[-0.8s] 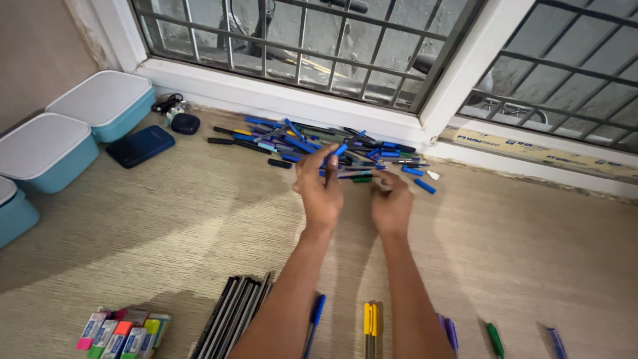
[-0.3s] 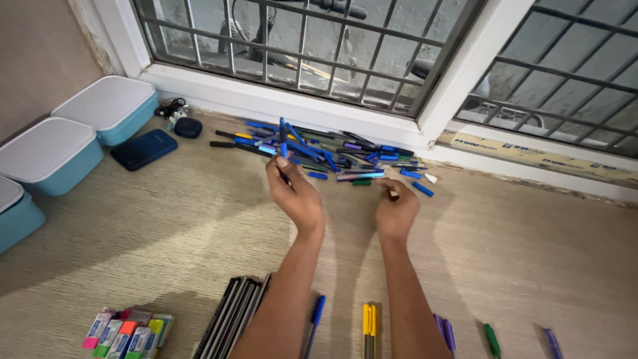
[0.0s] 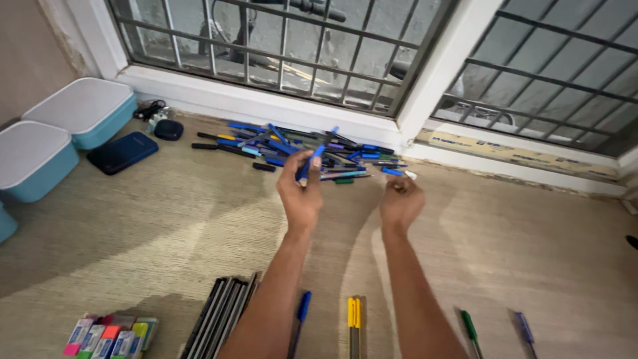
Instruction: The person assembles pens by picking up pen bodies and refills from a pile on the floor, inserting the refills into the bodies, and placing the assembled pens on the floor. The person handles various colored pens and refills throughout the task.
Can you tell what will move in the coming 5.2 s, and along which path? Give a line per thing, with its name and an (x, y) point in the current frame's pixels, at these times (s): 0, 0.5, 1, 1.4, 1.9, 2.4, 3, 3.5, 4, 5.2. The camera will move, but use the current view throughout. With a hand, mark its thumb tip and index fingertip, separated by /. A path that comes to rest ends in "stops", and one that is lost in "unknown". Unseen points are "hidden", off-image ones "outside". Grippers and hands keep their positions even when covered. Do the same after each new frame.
blue pen body: (315, 156) (347, 177) (378, 181) (482, 248) (576, 303) (632, 323) outside outside outside outside
blue pen cap: (399, 186) (407, 190) (437, 227) (594, 255) outside outside outside hidden hidden (558, 333)
left hand: (316, 158)/(310, 152) (348, 177)/(345, 169) (374, 185)/(373, 177) (458, 238)/(457, 227) (528, 281)/(525, 267) (581, 293)/(575, 295) (592, 343)/(589, 333) (557, 337)/(560, 337) (558, 333)/(560, 335) (425, 211)/(424, 209)
right hand: (392, 185)/(389, 178) (420, 201)/(412, 173) (432, 226)/(434, 211) (543, 233)/(549, 214) outside outside/(632, 270) (620, 313)/(620, 299) (581, 348)/(567, 325) (572, 338)/(569, 322) (437, 203)/(435, 206)

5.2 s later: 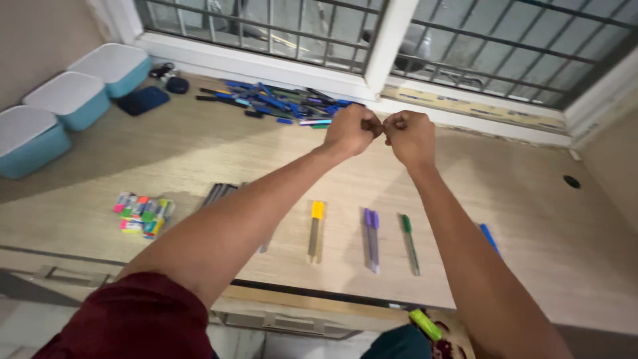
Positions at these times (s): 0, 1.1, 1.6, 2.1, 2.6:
left hand: (378, 130)/(378, 129) (295, 116)/(293, 119) (299, 122)/(301, 112) (304, 119)/(304, 109) (272, 99)/(271, 96)
right hand: (387, 124)/(387, 127) (332, 139)/(331, 130) (334, 125)/(327, 112) (332, 125)/(329, 113) (327, 120)/(326, 115)

